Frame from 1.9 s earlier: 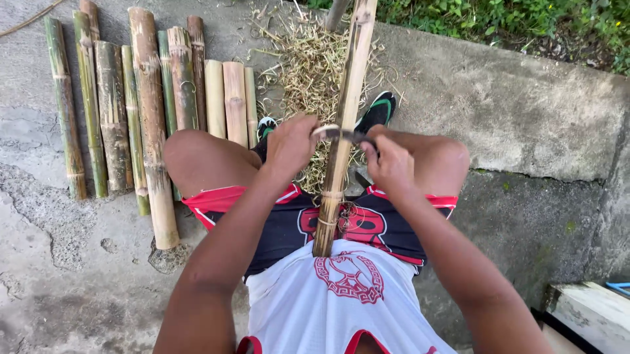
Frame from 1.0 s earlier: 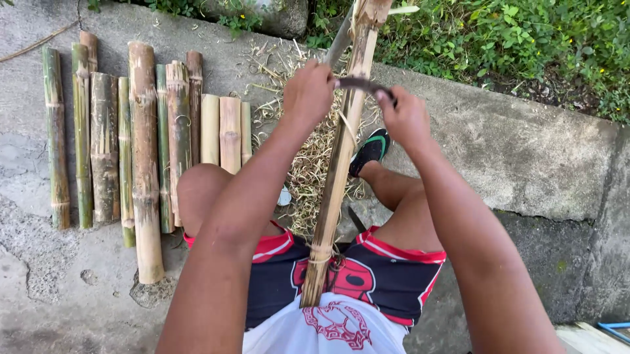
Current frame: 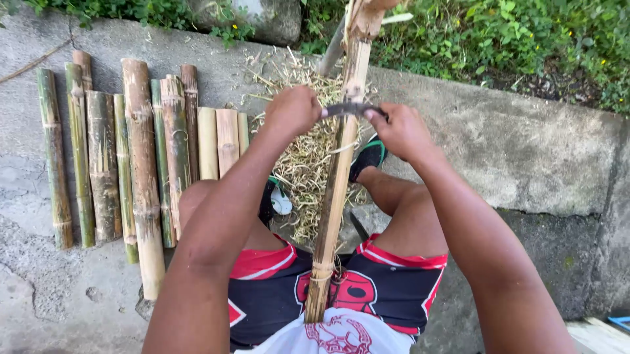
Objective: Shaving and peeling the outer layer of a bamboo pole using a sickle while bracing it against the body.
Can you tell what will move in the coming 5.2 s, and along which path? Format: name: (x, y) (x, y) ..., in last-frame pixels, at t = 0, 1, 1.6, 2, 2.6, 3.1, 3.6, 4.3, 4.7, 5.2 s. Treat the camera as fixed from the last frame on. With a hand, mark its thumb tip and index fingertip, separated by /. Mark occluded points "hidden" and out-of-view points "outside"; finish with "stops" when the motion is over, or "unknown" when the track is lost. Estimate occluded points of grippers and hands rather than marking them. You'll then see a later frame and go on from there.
curved sickle: (352, 108) (365, 86) (377, 43) (369, 84) (358, 162) (397, 211) (420, 190) (367, 77) (368, 40) (363, 91)
left hand: (321, 109)/(312, 114) (333, 87)/(322, 91) (347, 42)/(335, 41) (334, 79)/(326, 84) (328, 153)/(320, 158) (329, 213)/(317, 201) (359, 215)/(340, 209) (346, 60)/(337, 65) (348, 27)/(335, 27) (336, 74)/(328, 82)
right hand: (369, 113)/(379, 122) (379, 86)/(387, 95) (391, 54)/(401, 66) (385, 90)/(392, 98) (374, 168)/(383, 176) (403, 230)/(395, 241) (429, 212)/(414, 220) (378, 88)/(378, 104) (378, 48)/(385, 63) (375, 99)/(380, 115)

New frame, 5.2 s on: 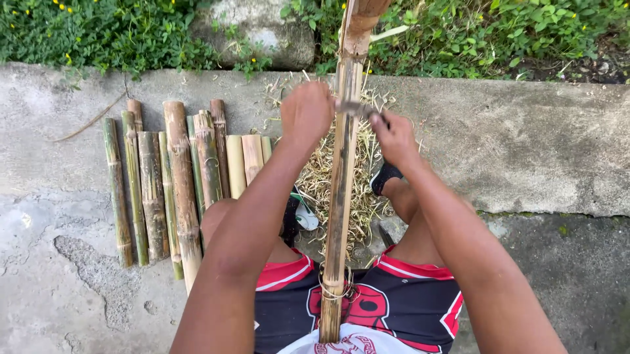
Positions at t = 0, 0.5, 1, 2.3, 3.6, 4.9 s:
curved sickle: (360, 109) (368, 64) (368, 76) (367, 103) (359, 109) (351, 126)
left hand: (329, 97)/(323, 105) (342, 55)/(331, 54) (338, 67)/(328, 69) (336, 94)/(328, 99) (325, 105)/(320, 112) (317, 121)/(315, 129)
right hand: (373, 116)/(383, 129) (380, 73)/(381, 86) (378, 83)/(383, 93) (376, 108)/(373, 117) (373, 112)/(386, 125) (367, 128)/(381, 137)

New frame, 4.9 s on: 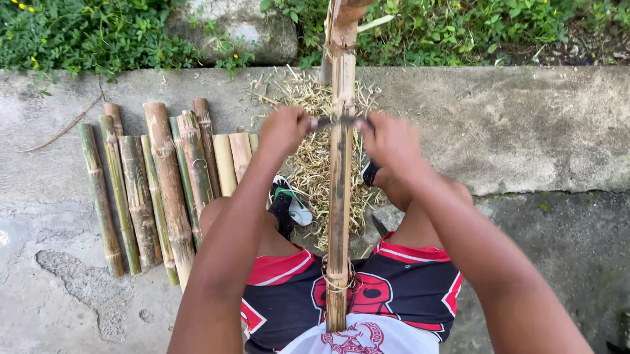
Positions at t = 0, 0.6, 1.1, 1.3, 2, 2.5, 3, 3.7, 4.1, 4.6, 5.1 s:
curved sickle: (343, 121) (354, 105) (347, 244) (354, 202) (357, 114) (361, 117) (359, 122) (359, 217) (356, 139) (353, 265) (355, 144)
left hand: (308, 118)/(307, 126) (323, 105)/(316, 110) (319, 245)/(313, 248) (324, 205)/(315, 211) (323, 112)/(316, 121) (330, 113)/(322, 115) (331, 118)/(321, 122) (328, 222)/(323, 223) (328, 138)/(322, 138) (322, 271)/(320, 269) (325, 141)/(317, 144)
right hand: (359, 121)/(372, 130) (366, 112)/(379, 118) (363, 245)/(373, 247) (369, 202)/(380, 205) (370, 117)/(379, 130) (371, 121)/(382, 127) (371, 127)/(381, 132) (372, 219)/(381, 220) (370, 146)/(382, 150) (371, 263)/(385, 265) (366, 151)/(375, 157)

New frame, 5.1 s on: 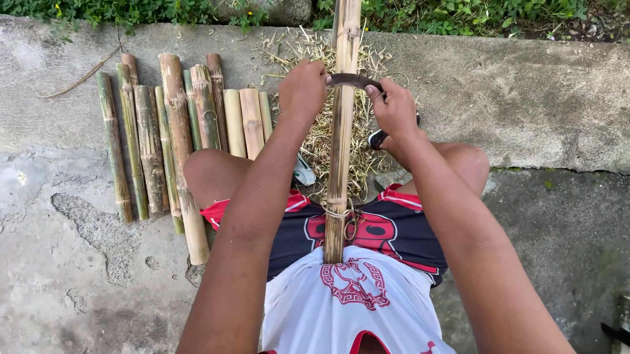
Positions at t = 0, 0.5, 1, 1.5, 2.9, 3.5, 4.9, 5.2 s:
curved sickle: (356, 81) (350, 200) (359, 76) (361, 115) (335, 63) (340, 205) (349, 160) (352, 104)
left hand: (328, 75)/(320, 79) (320, 196)/(317, 198) (327, 70)/(326, 67) (331, 108)/(326, 108) (314, 65)/(311, 70) (311, 198)/(310, 197) (322, 159)/(319, 159) (326, 101)/(318, 102)
right hand: (367, 88)/(376, 97) (366, 195)/(378, 198) (368, 84)/(375, 96) (368, 120)/(375, 126) (348, 67)/(357, 75) (356, 212)/(368, 218) (367, 166)/(378, 172) (364, 113)/(373, 122)

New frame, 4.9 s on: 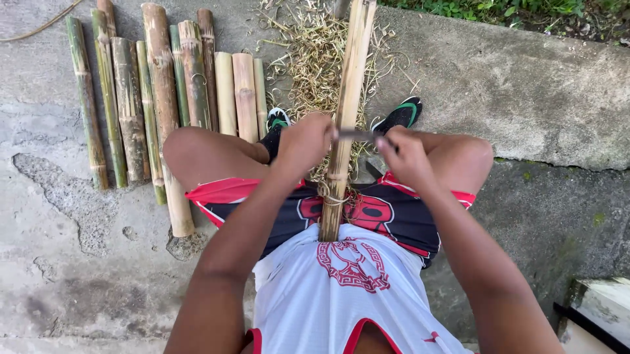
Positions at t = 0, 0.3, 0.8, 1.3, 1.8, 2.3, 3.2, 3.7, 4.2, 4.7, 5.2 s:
curved sickle: (360, 136) (367, 78) (355, 183) (361, 87) (353, 180) (359, 19) (349, 121) (344, 69) (340, 175) (354, 40) (345, 170)
left hand: (333, 133)/(329, 133) (341, 73)/(333, 73) (323, 177)/(319, 180) (333, 83)/(328, 88) (329, 187)/(323, 185) (335, 22)/(328, 24) (320, 123)/(321, 126) (325, 72)/(320, 76) (315, 172)/(314, 170) (331, 39)/(322, 43) (317, 168)/(314, 167)
right hand: (378, 143)/(386, 151) (378, 89)/(384, 100) (372, 182)/(382, 186) (375, 95)/(386, 104) (371, 183)/(384, 187) (373, 27)/(387, 41) (363, 131)/(376, 134) (353, 73)/(368, 79) (355, 176)/(368, 178) (368, 51)/(382, 63) (360, 177)/(374, 180)

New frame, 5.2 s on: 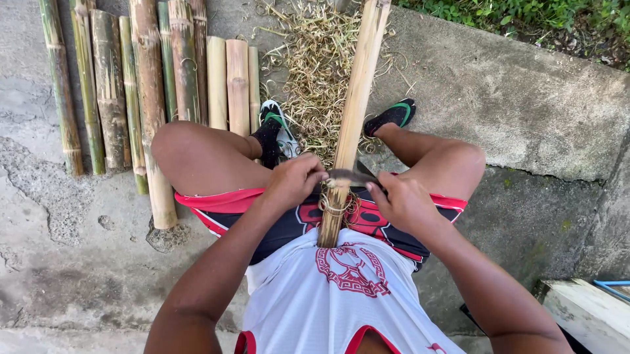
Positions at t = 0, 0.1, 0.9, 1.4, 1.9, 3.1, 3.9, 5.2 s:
curved sickle: (353, 178) (355, 180) (366, 75) (345, 182) (365, 56) (366, 122) (369, 113) (363, 106)
left hand: (324, 173)/(320, 171) (324, 180)/(320, 177) (345, 72)/(337, 76) (318, 180)/(313, 178) (342, 54)/(334, 57) (333, 116)/(328, 116) (340, 106)/(335, 104) (334, 106)/(332, 107)
right hand: (370, 186)/(382, 190) (372, 188)/(384, 193) (381, 90)/(394, 97) (361, 190)/(374, 193) (379, 66)/(390, 79) (382, 132)/(394, 139) (384, 125)/(398, 132) (378, 115)/(390, 123)

